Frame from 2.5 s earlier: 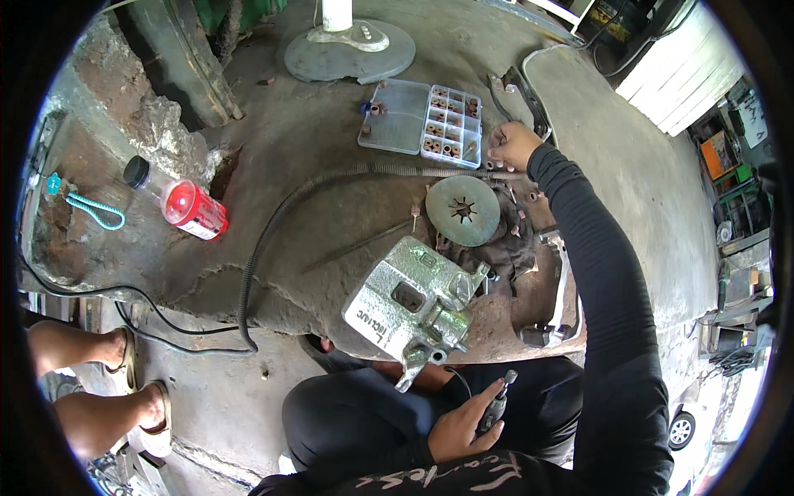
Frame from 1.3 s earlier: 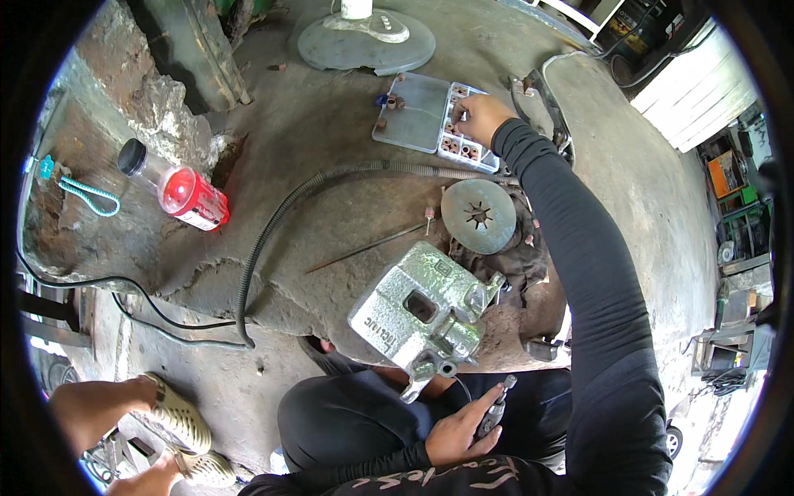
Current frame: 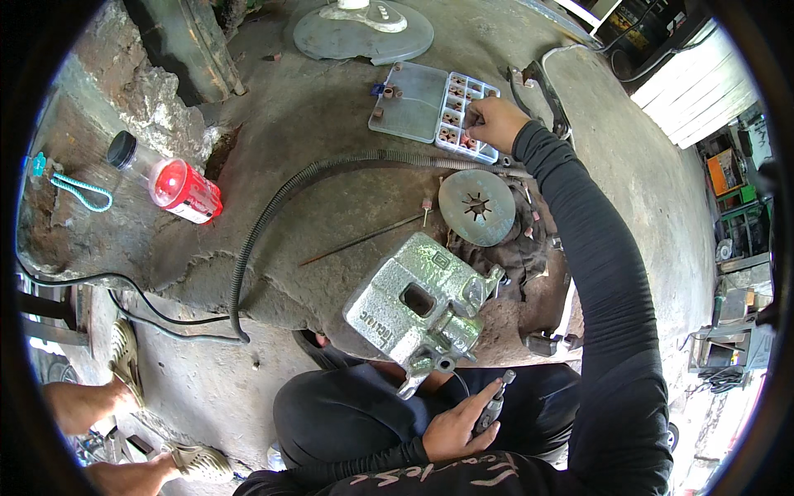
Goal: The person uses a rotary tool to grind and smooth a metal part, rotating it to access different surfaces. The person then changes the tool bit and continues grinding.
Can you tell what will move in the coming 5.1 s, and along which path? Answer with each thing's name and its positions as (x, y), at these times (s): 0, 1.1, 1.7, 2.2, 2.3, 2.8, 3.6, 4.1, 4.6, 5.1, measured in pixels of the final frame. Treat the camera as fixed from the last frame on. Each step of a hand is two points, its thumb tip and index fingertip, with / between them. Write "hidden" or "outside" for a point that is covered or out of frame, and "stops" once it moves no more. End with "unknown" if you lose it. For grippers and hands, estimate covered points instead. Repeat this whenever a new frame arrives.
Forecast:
grey handheld rotary tool: (491, 408) (492, 407) (490, 408) (492, 407) (492, 407) (493, 407) (494, 409) (515, 457) (522, 485) (524, 480)
pink sanding drum bit: hidden hidden hidden hidden hidden (475, 139) (492, 133) (568, 437) (573, 481) (567, 474)
left hand: (497, 426)/(493, 377) (497, 426)/(493, 377) (497, 427)/(491, 380) (498, 425)/(494, 376) (498, 425)/(494, 376) (499, 426)/(495, 376) (497, 429)/(496, 380) (507, 463)/(540, 434) (509, 486)/(554, 470) (510, 483)/(556, 467)
right hand: (469, 135)/(471, 126) (464, 136)/(467, 128) (474, 146)/(471, 138) (475, 137)/(470, 131) (476, 136)/(470, 130) (476, 135)/(471, 125) (496, 132)/(495, 126) (579, 427)/(571, 433) (582, 472)/(575, 481) (577, 468)/(572, 475)

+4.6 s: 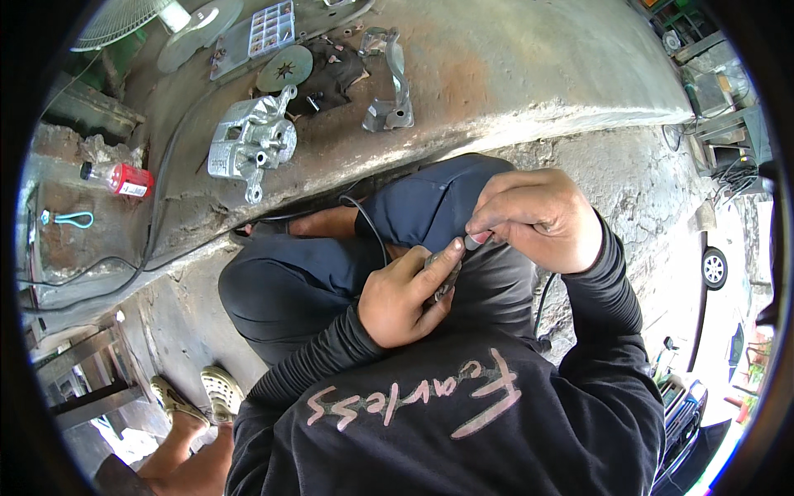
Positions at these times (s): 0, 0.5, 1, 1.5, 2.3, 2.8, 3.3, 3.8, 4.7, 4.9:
grey handheld rotary tool: (444, 277) (455, 276) (451, 267) (454, 271) (455, 270) (451, 273) (465, 278) (457, 282) (448, 277) (441, 274)
pink sanding drum bit: (481, 236) (493, 242) (487, 228) (494, 238) (487, 232) (480, 232) (497, 245) (487, 243) (486, 244) (479, 242)
small red-handled screwdriver: hidden hidden (535, 199) (509, 239) (498, 218) (526, 232) (541, 254) (537, 225) (500, 229) (497, 227)
left hand: (445, 291)/(458, 236) (453, 291)/(476, 239) (448, 284)/(467, 228) (453, 291)/(478, 240) (448, 287)/(461, 226) (450, 285)/(451, 220) (456, 292)/(470, 231) (450, 294)/(475, 239) (442, 298)/(466, 238) (443, 294)/(467, 239)
right hand: (496, 222)/(477, 230) (512, 235)/(490, 236) (497, 207)/(473, 191) (497, 222)/(478, 232) (490, 217)/(476, 216) (482, 234)/(480, 220) (513, 240)/(498, 228) (529, 241)/(517, 209) (481, 259)/(474, 241) (478, 257)/(470, 227)

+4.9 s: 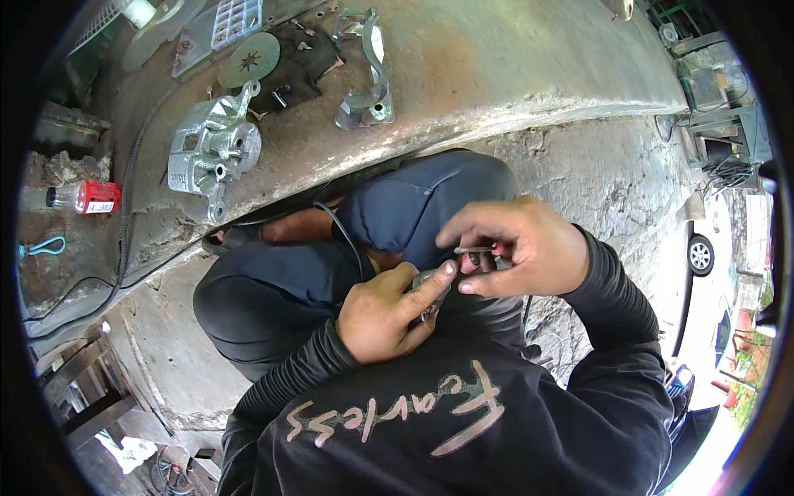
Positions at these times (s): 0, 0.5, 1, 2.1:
small red-handled screwdriver: (491, 249) (538, 188) (514, 206) (485, 244)
right hand: (468, 285)/(460, 249) (537, 224)/(511, 211) (533, 238)/(504, 219) (524, 255)/(515, 235)

